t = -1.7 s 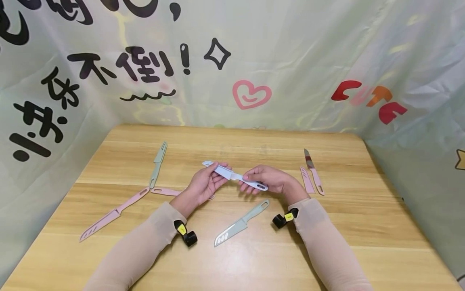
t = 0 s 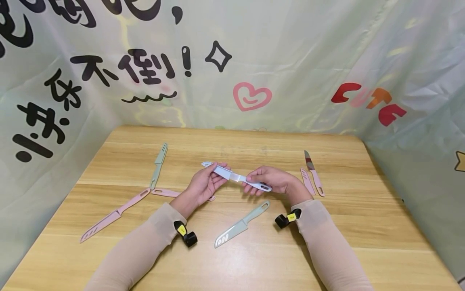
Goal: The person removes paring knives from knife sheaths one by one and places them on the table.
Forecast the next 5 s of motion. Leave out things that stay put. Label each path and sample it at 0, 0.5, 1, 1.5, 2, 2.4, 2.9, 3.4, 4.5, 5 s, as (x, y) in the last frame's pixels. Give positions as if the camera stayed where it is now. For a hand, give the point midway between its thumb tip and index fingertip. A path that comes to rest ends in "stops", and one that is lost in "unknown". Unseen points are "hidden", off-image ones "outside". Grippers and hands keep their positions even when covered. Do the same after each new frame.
light blue paring knife: (242, 179) (243, 178) (244, 178) (245, 179) (246, 178) (247, 178) (248, 178) (249, 178) stops
right hand: (249, 184) (250, 184) (251, 184) (252, 184) (253, 183) (253, 183) (255, 184) stops

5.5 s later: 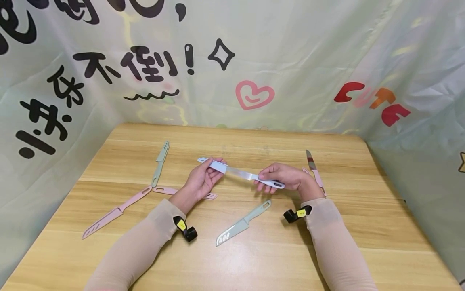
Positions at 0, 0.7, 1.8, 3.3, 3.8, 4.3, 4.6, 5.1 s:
light blue paring knife: (254, 177) (256, 177) (261, 171) (271, 154) (278, 154) (282, 156) (284, 155) (289, 155)
light blue knife sheath: (213, 165) (212, 164) (211, 163) (221, 164) (229, 162) (236, 158) (241, 158) (248, 158)
left hand: (219, 159) (218, 158) (217, 158) (228, 160) (236, 157) (243, 155) (249, 155) (256, 156)
right hand: (261, 182) (263, 182) (268, 177) (277, 159) (284, 159) (288, 159) (290, 159) (294, 157)

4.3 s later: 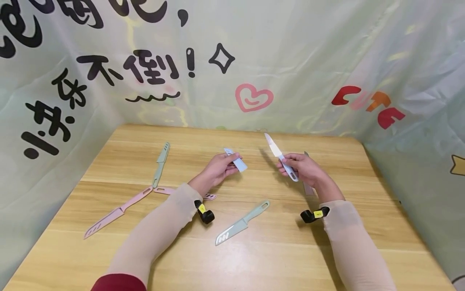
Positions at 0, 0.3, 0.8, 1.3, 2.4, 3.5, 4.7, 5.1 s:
light blue paring knife: (280, 157) (283, 156) (287, 156) (290, 156) (296, 161) (297, 168) (298, 172) (298, 172)
light blue knife sheath: (235, 159) (240, 159) (247, 161) (256, 162) (272, 168) (287, 177) (293, 181) (294, 182)
left hand: (243, 156) (248, 156) (255, 157) (264, 159) (277, 166) (293, 176) (296, 180) (295, 183)
right hand: (286, 160) (288, 160) (293, 159) (295, 158) (300, 163) (301, 170) (302, 175) (304, 178)

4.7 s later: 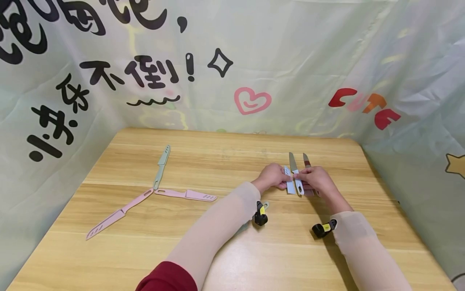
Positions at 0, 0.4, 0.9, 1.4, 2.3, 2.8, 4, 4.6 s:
large green knife with sheath: (264, 205) (264, 205) (264, 205) (264, 205) (264, 205) (264, 205) (264, 205) (243, 223)
left hand: (294, 181) (293, 184) (293, 182) (291, 173) (283, 176) (273, 184) (254, 212) (247, 225)
right hand: (300, 176) (302, 179) (304, 176) (304, 165) (294, 167) (287, 173) (272, 194) (266, 203)

